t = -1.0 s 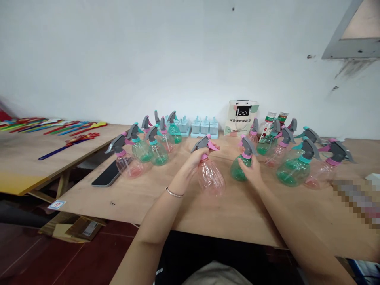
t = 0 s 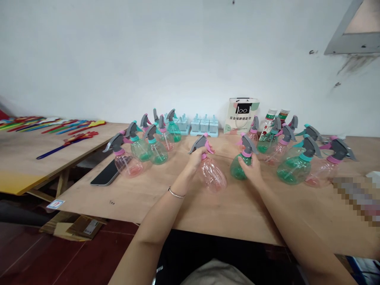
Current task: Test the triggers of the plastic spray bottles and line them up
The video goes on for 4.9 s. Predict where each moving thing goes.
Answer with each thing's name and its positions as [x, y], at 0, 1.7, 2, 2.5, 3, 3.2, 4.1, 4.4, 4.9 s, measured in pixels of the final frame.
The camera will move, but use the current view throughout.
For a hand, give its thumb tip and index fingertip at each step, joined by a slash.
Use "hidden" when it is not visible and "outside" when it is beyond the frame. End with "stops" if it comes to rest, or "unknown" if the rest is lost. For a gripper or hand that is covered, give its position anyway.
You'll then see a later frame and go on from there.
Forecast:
pink spray bottle: [211, 168] [143, 163] stops
green spray bottle with pink collar: [242, 162] [241, 162] [241, 163] [224, 170] [213, 172] [213, 173] [217, 179] stops
pink spray bottle: [252, 132] [252, 132] [252, 132] [252, 132] [252, 132] [252, 136] [261, 170] [259, 170] [258, 172]
left hand: [209, 151]/[211, 147] [145, 145]/[133, 142] [142, 153]/[106, 157] [242, 165]/[228, 139] [218, 153]/[217, 147] [220, 153]/[219, 148] [217, 158]/[222, 152] [214, 157]/[216, 154] [215, 157]/[217, 152]
right hand: [239, 156]/[242, 154] [239, 157]/[243, 153] [239, 156]/[243, 153] [219, 172]/[218, 159] [249, 132]/[264, 126] [246, 131]/[261, 125] [247, 162]/[245, 156] [246, 163]/[243, 157] [246, 163]/[243, 160]

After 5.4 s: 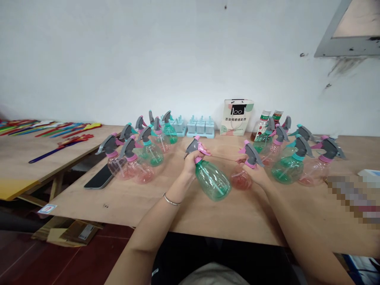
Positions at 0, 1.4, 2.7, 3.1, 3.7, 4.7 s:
green spray bottle with pink collar: [210, 176] [184, 139] [188, 130] stops
pink spray bottle: [243, 172] [233, 169] [212, 166] [205, 170] [203, 179] [202, 176]
green spray bottle with teal collar: [289, 165] [289, 165] [289, 165] [288, 164] [234, 167] [232, 167]
left hand: [203, 154]/[204, 150] [190, 143]/[178, 135] [216, 153]/[209, 139] [205, 155]/[209, 145] [198, 156]/[202, 152] [201, 157]/[203, 156]
right hand: [240, 162]/[238, 162] [228, 168]/[231, 160] unknown

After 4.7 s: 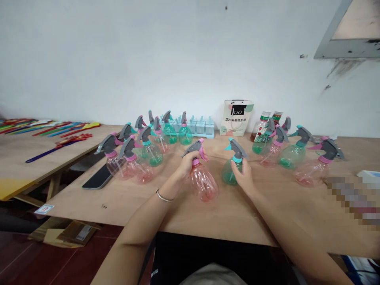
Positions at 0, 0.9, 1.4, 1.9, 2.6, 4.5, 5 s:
pink spray bottle: [202, 177] [185, 158] [177, 141] stops
green spray bottle with teal collar: [232, 168] [232, 168] [232, 169] [232, 168] [209, 174] [210, 175] [195, 165]
pink spray bottle: [272, 151] [272, 151] [272, 151] [272, 151] [272, 151] [237, 159] [235, 159]
left hand: [202, 157]/[204, 156] [188, 149]/[185, 147] [185, 138]/[175, 135] [195, 147]/[182, 138] [211, 158]/[210, 147] [205, 153]/[205, 151] [193, 148]/[197, 144]
right hand: [231, 162]/[233, 159] [231, 162]/[233, 158] [232, 162]/[232, 158] [232, 164]/[233, 160] [262, 152]/[274, 142] [228, 168]/[239, 151] [228, 168]/[239, 152]

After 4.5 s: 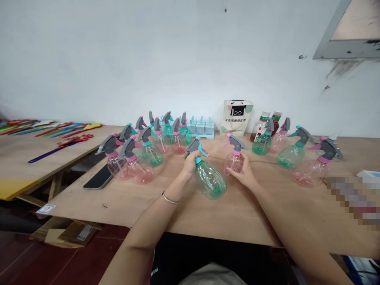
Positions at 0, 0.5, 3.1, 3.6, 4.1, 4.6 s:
green spray bottle with teal collar: [209, 175] [194, 165] [171, 149] stops
pink spray bottle: [235, 159] [234, 159] [214, 171] [212, 175] [207, 179] [205, 176]
green spray bottle with teal collar: [262, 141] [262, 141] [262, 141] [262, 141] [262, 140] [242, 154]
left hand: [204, 153]/[204, 152] [192, 148]/[196, 144] [215, 159]/[223, 151] [208, 159]/[209, 156] stops
right hand: [227, 168]/[238, 152] [227, 168]/[238, 152] [235, 171]/[235, 160] [236, 168]/[235, 162] [259, 136]/[277, 134] [238, 155]/[249, 147]

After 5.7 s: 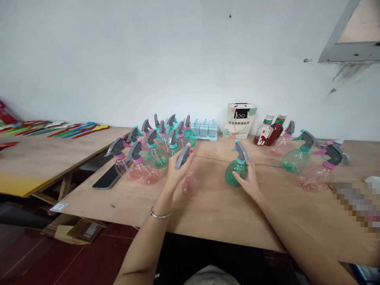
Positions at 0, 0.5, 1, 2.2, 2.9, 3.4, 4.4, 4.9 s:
pink spray bottle: [187, 174] [167, 170] stops
green spray bottle with teal collar: [236, 169] [236, 170] [237, 171] [213, 179] [215, 184] [214, 182] [207, 173] [206, 159]
pink spray bottle: [319, 173] [319, 173] [319, 173] [303, 172] [249, 170] [247, 170] stops
left hand: [194, 154]/[193, 153] [172, 154]/[167, 153] unknown
right hand: [234, 172]/[240, 161] [234, 172]/[240, 162] [232, 159]/[239, 146] [301, 162]/[309, 163] [245, 162]/[247, 162] stops

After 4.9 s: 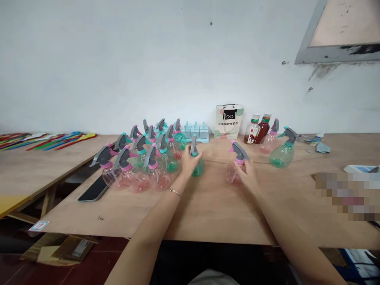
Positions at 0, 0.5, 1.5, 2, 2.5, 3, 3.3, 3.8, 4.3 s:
green spray bottle with teal collar: [197, 162] [194, 140] [195, 136] stops
pink spray bottle: [236, 169] [235, 171] [221, 174] [209, 181] [204, 180] [202, 180] [202, 180] [203, 179] [196, 173]
green spray bottle with teal collar: [283, 152] [283, 152] [283, 152] [283, 152] [247, 163] [241, 165] stops
left hand: [202, 152]/[195, 149] [200, 133]/[194, 132] [230, 180]/[220, 148] [214, 171]/[212, 153] [206, 161]/[205, 159] [199, 163]/[199, 162] [200, 164]/[201, 161] [198, 161]/[199, 160] [196, 157]/[198, 154]
right hand: [234, 163]/[234, 161] [233, 166]/[234, 162] [218, 186]/[222, 157] [287, 145]/[307, 143] [243, 163]/[250, 154] [236, 166]/[242, 157] stops

